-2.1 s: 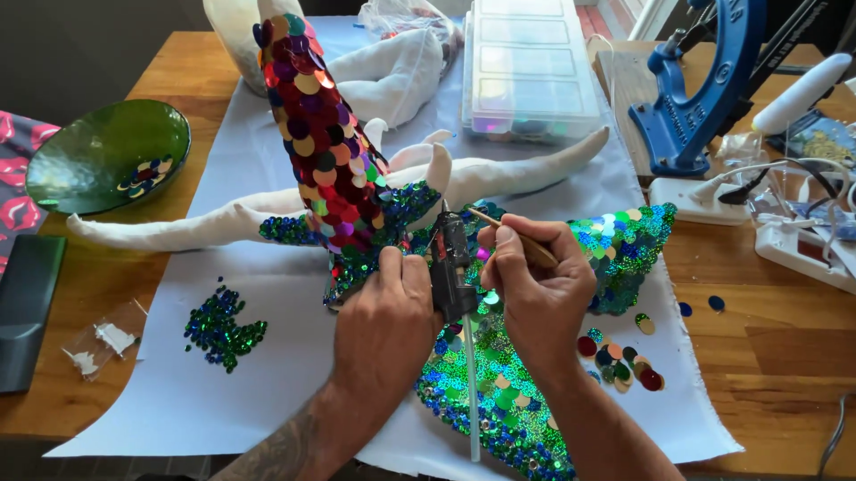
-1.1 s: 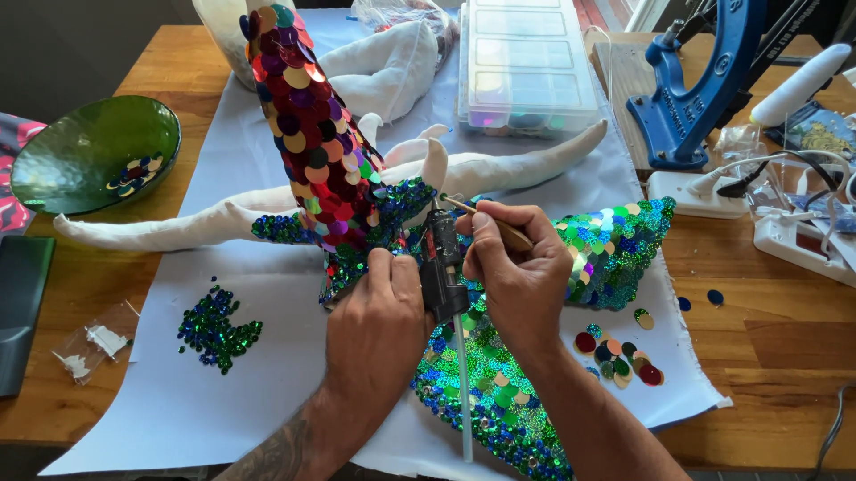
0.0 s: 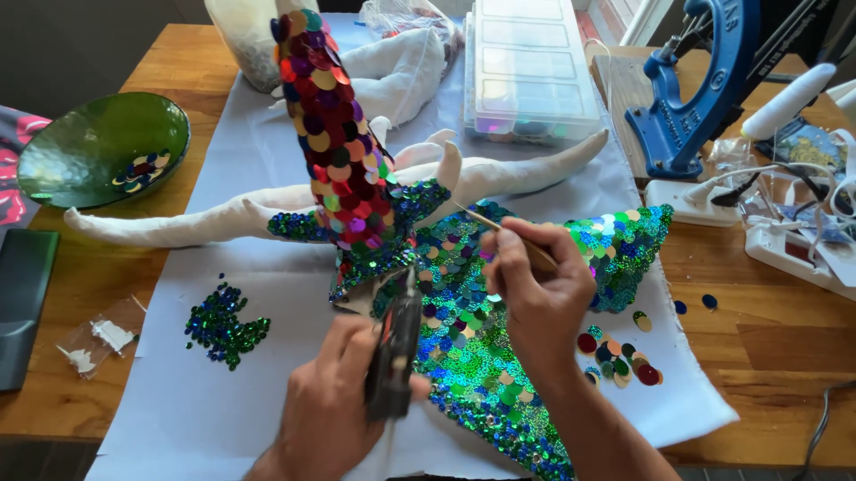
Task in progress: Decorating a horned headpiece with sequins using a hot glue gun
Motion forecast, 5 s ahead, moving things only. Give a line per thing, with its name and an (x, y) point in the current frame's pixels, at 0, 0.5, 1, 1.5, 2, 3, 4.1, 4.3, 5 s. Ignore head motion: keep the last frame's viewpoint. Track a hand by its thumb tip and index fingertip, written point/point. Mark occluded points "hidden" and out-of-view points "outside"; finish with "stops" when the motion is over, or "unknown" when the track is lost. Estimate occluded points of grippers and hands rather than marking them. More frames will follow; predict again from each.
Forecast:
black hot glue gun: (395, 350) (231, 413) (169, 419) (168, 418) (198, 388) (207, 380) (271, 378) (261, 380) (243, 396)
wooden-handled pick tool: (519, 243) (391, 401) (309, 380) (300, 416) (376, 71) (347, 3) (339, 44) (326, 26) hidden
sequined horned headpiece: (385, 234) (385, 234) (385, 234) (385, 234) (385, 234) (393, 172) (392, 211) (387, 219) (398, 198)
left hand: (427, 382)/(386, 339) (261, 446)/(250, 392) (184, 432)/(200, 410) (177, 437)/(203, 414) (202, 409)/(239, 383) (210, 398)/(244, 379) (290, 389)/(289, 379) (278, 391)/(283, 377) (254, 409)/(270, 393)
right hand: (503, 238)/(501, 231) (363, 405)/(358, 412) (285, 379)/(287, 381) (319, 398)/(294, 380) (266, 168)/(338, 90) (292, 47)/(345, 19) (269, 100)/(316, 76) (232, 99)/(304, 67) (272, 52)/(327, 43)

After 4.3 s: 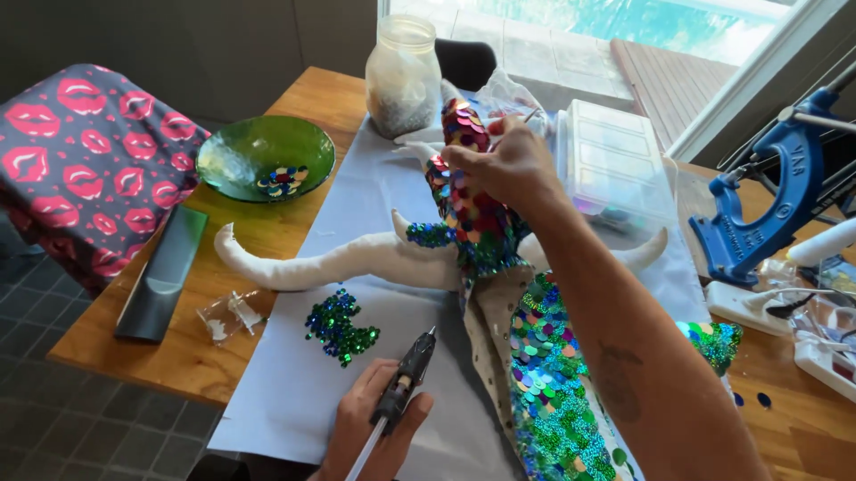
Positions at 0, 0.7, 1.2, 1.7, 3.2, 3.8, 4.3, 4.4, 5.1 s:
black hot glue gun: (405, 381) (392, 391) (395, 387) (392, 385) (341, 373) (330, 369) (273, 377) (277, 375) (411, 300)
wooden-handled pick tool: (526, 119) hidden hidden hidden (545, 325) (466, 337) (405, 347) (394, 349) hidden
sequined horned headpiece: (498, 267) (501, 251) (513, 218) (485, 225) (487, 225) (490, 233) (488, 255) stops
left hand: (428, 392)/(416, 383) (410, 403)/(406, 394) (415, 391)/(411, 390) (414, 392)/(408, 389) (358, 378)/(362, 376) (349, 377)/(350, 378) (291, 382)/(306, 376) (295, 380)/(307, 377) (420, 326)/(398, 311)
right hand: (443, 154)/(486, 139) (460, 123)/(496, 123) (477, 126)/(498, 108) (424, 112)/(463, 118) (525, 347)/(513, 315) (532, 382)/(544, 318) (387, 366)/(373, 343) (378, 337)/(367, 334) (409, 333)/(416, 338)

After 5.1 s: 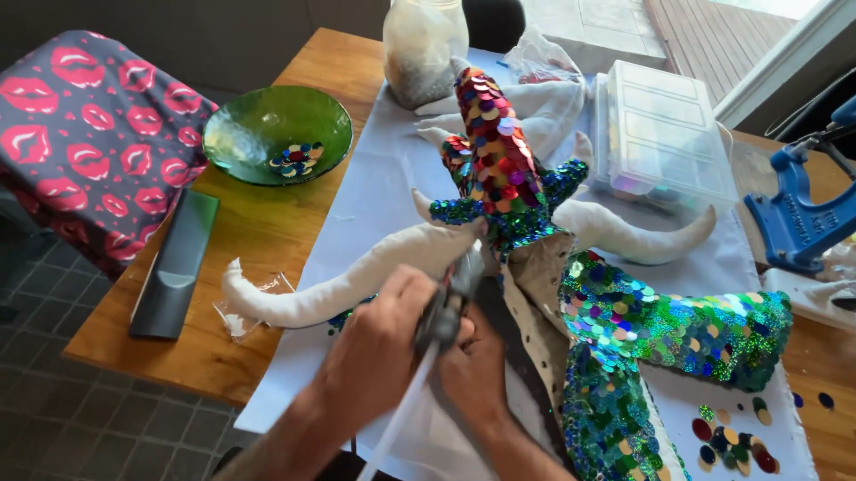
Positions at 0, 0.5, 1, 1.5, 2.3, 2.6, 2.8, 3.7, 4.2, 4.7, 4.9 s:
black hot glue gun: (451, 299) (469, 274) (466, 268) (465, 268) (346, 375) (318, 377) (320, 379) (328, 379) stops
wooden-handled pick tool: hidden hidden hidden hidden (448, 328) (443, 328) (439, 327) (464, 295) (467, 278) (466, 272) (464, 267)
left hand: (463, 329)/(437, 311) (451, 284)/(445, 275) (432, 271)/(441, 269) (428, 272)/(438, 271) (371, 401)/(369, 359) (336, 401)/(345, 369) (339, 405)/(350, 364) (344, 406)/(357, 364) (351, 406)/(359, 365) stops
right hand: (441, 325)/(450, 332) (436, 321)/(442, 337) (434, 318)/(444, 340) (434, 318)/(439, 334) (433, 326)/(427, 320) (430, 326)/(425, 325) (423, 326)/(417, 326) (457, 285)/(468, 276) (464, 261)/(475, 254) (462, 254)/(474, 246) (460, 254)/(472, 243)

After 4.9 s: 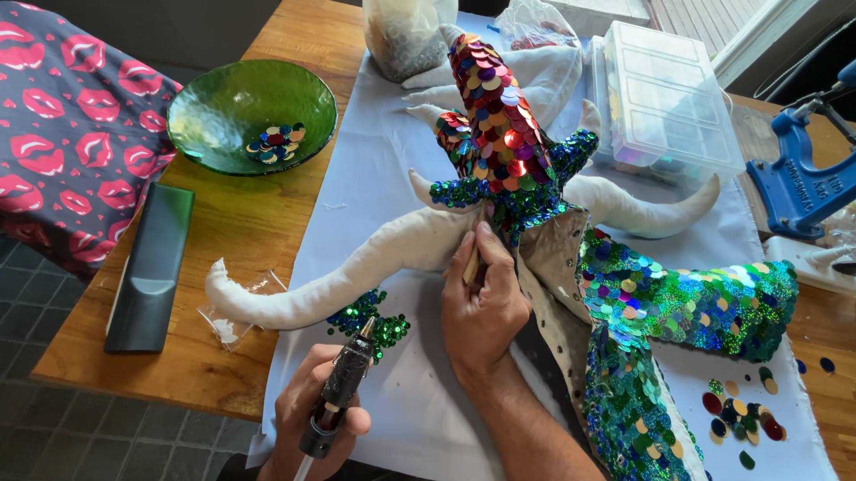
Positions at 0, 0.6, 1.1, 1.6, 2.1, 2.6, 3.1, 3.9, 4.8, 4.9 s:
black hot glue gun: (338, 391) (338, 389) (439, 336) (474, 265) (471, 260) (469, 269) (297, 394) (311, 398) (320, 403) (323, 404)
wooden-handled pick tool: (473, 258) (473, 284) (474, 317) hidden hidden hidden (441, 321) (409, 301) (459, 312) (462, 313)
left hand: (364, 420)/(365, 372) (364, 414)/(363, 371) (459, 362)/(430, 318) (441, 279)/(447, 275) (439, 271)/(442, 272) (437, 281)/(441, 280) (324, 426)/(330, 376) (337, 423)/(336, 375) (350, 419)/(339, 383) (356, 419)/(341, 382)
right hand: (469, 243)/(481, 231) (464, 267)/(477, 255) (447, 316)/(456, 305) (447, 315)/(458, 315) (449, 311)/(454, 308) (449, 319)/(460, 321) (421, 321)/(414, 310) (398, 298)/(394, 293) (443, 308)/(439, 301) (446, 308)/(440, 302)

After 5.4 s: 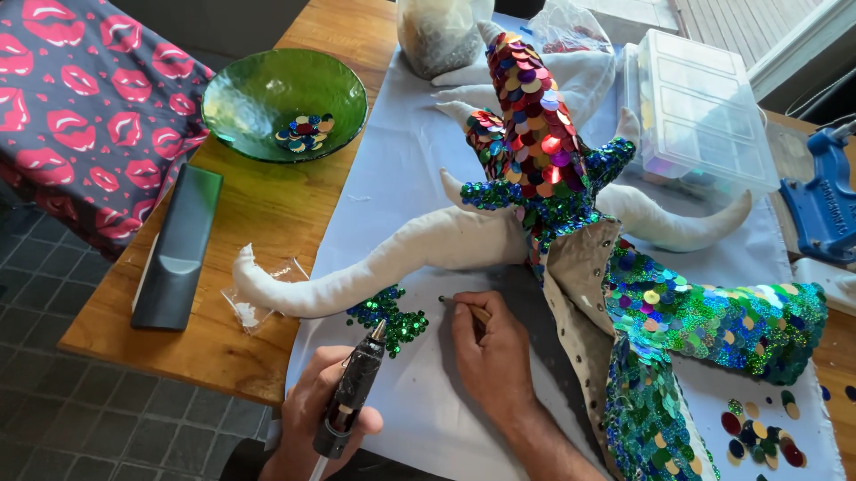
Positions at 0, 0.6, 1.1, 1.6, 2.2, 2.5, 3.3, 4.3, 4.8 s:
black hot glue gun: (350, 394) (353, 393) (355, 394) (356, 394) (357, 395) (360, 390) (336, 363) (331, 356) (488, 286)
wooden-handled pick tool: (473, 310) (492, 318) (514, 267) (506, 261) (505, 265) (506, 264) (453, 312) (458, 298) (518, 344)
small green sequin: (441, 298) (460, 280) (518, 204) hidden hidden hidden hidden hidden hidden
left hand: (383, 416)/(364, 370) (382, 415)/(365, 368) (385, 418)/(366, 371) (389, 407)/(370, 371) (390, 411)/(372, 371) (391, 413)/(371, 368) (359, 393)/(343, 369) (352, 383)/(345, 361) (499, 313)/(467, 280)
right hand: (460, 308)/(458, 301) (479, 310)/(481, 297) (505, 254)/(517, 243) (500, 244)/(513, 231) (497, 252)/(514, 237) (499, 250)/(515, 235) (432, 310)/(428, 296) (443, 293)/(431, 291) (500, 331)/(492, 318)

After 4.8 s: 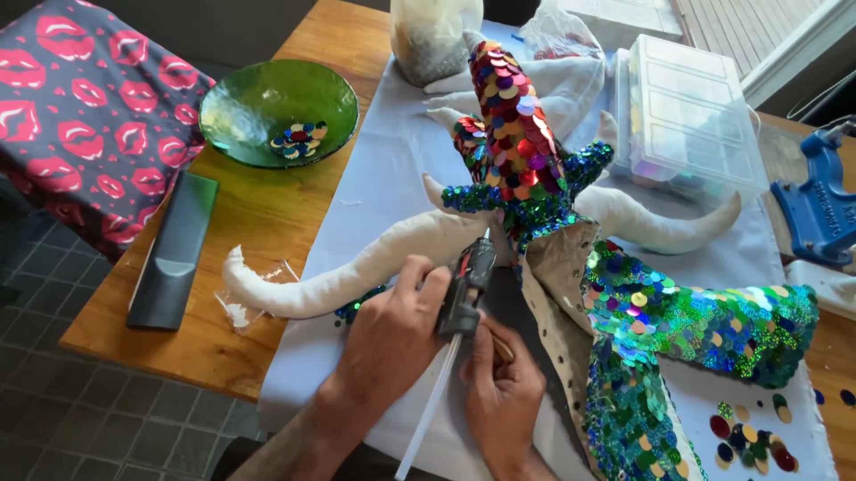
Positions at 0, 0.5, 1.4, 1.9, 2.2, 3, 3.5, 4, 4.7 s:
black hot glue gun: (467, 287) (477, 267) (472, 270) (384, 373) (371, 376) (373, 381) (374, 382) (374, 381) (318, 374)
wooden-handled pick tool: (499, 345) (496, 345) (499, 345) (491, 320) (498, 280) (496, 258) (495, 258) (498, 253) (467, 332)
left hand: (477, 314)/(446, 281) (454, 270)/(454, 264) (454, 278)/(446, 270) (414, 397)/(390, 348) (399, 401)/(379, 354) (405, 404)/(380, 360) (403, 407)/(380, 359) (404, 407)/(381, 361) (339, 397)/(339, 360)
right hand: (482, 332)/(474, 319) (479, 332)/(471, 320) (482, 332)/(474, 320) (485, 323)/(491, 306) (499, 286)/(491, 281) (495, 257)/(481, 240) (493, 261)/(477, 246) (495, 257)/(475, 244) (447, 331)/(442, 321)

